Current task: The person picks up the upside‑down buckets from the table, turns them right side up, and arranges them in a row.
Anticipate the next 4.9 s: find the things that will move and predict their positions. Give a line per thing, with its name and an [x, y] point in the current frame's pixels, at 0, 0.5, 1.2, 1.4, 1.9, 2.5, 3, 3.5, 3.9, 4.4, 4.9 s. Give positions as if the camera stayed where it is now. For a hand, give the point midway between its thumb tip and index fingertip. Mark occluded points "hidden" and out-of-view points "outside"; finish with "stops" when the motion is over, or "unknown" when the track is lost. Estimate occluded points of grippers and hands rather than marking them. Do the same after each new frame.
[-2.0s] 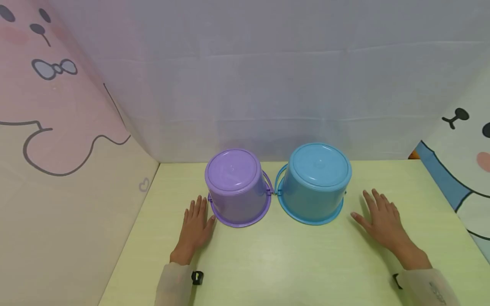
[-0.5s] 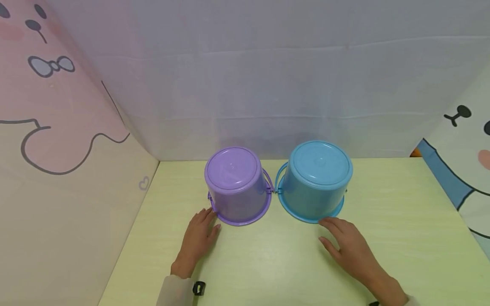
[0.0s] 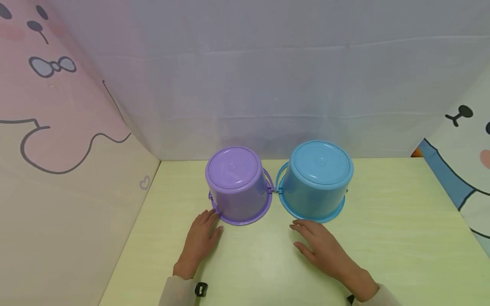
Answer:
right hand: [291, 236] [273, 233] [262, 225] [261, 225] [259, 226] [259, 226] [259, 227] [260, 227] [261, 225] [260, 221] [260, 219]

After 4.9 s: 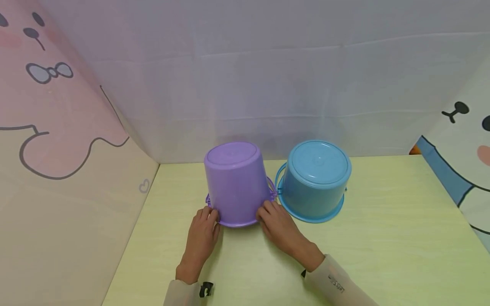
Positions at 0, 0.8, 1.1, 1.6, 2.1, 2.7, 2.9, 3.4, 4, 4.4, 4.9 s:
left hand: [216, 222] [212, 219] [212, 218] [210, 216] [207, 213] [206, 209] stops
right hand: [259, 220] [256, 218] [256, 216] [255, 215] [253, 213] [254, 210] [254, 209] [253, 207] [255, 206] [265, 205] [275, 206]

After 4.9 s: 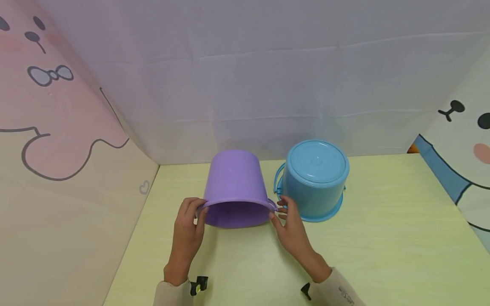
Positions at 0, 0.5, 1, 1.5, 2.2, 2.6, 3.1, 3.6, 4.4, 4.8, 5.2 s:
left hand: [205, 206] [203, 206] [202, 206] [202, 205] [200, 204] [199, 204] stops
right hand: [274, 205] [270, 215] [268, 215] [270, 212] [271, 210] [271, 210] [271, 210] [270, 210] [269, 211] [269, 210] [270, 207]

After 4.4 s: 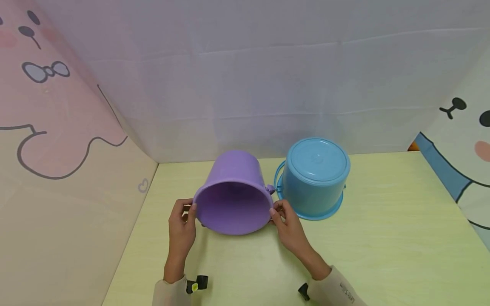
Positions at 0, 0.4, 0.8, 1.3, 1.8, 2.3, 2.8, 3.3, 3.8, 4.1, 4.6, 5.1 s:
purple plastic bucket: [234, 194] [234, 194] [234, 194] [235, 195] [234, 195] [234, 196] [234, 197] [232, 195] [232, 191] [232, 189] [231, 184] [231, 181]
left hand: [194, 204] [195, 202] [195, 202] [196, 201] [194, 201] [194, 199] [193, 198] [191, 196] [192, 193] [192, 191] [192, 186] [193, 181]
right hand: [270, 210] [270, 209] [271, 206] [272, 206] [272, 207] [272, 205] [272, 201] [269, 200] [269, 192] [268, 187] [266, 179] [265, 173]

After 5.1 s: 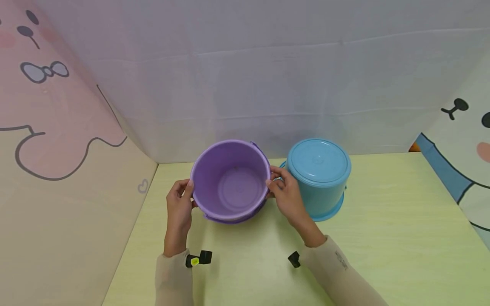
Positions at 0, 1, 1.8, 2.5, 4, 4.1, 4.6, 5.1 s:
left hand: [193, 182] [194, 173] [196, 169] [196, 168] [226, 213] [230, 214] [249, 219] [263, 219]
right hand: [266, 174] [264, 165] [264, 160] [265, 159] [281, 204] [284, 206] [300, 210] [315, 211]

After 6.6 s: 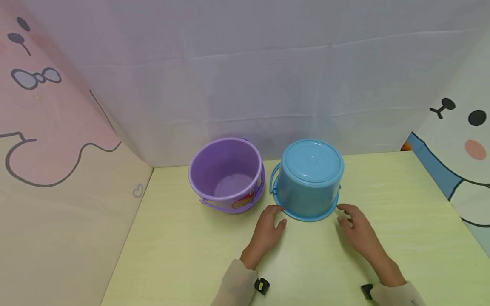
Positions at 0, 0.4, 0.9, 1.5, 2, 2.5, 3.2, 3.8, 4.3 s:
right hand: [337, 212] [334, 213] [330, 219] [332, 218] [331, 221] [331, 223] [331, 226] [331, 225] [330, 222]

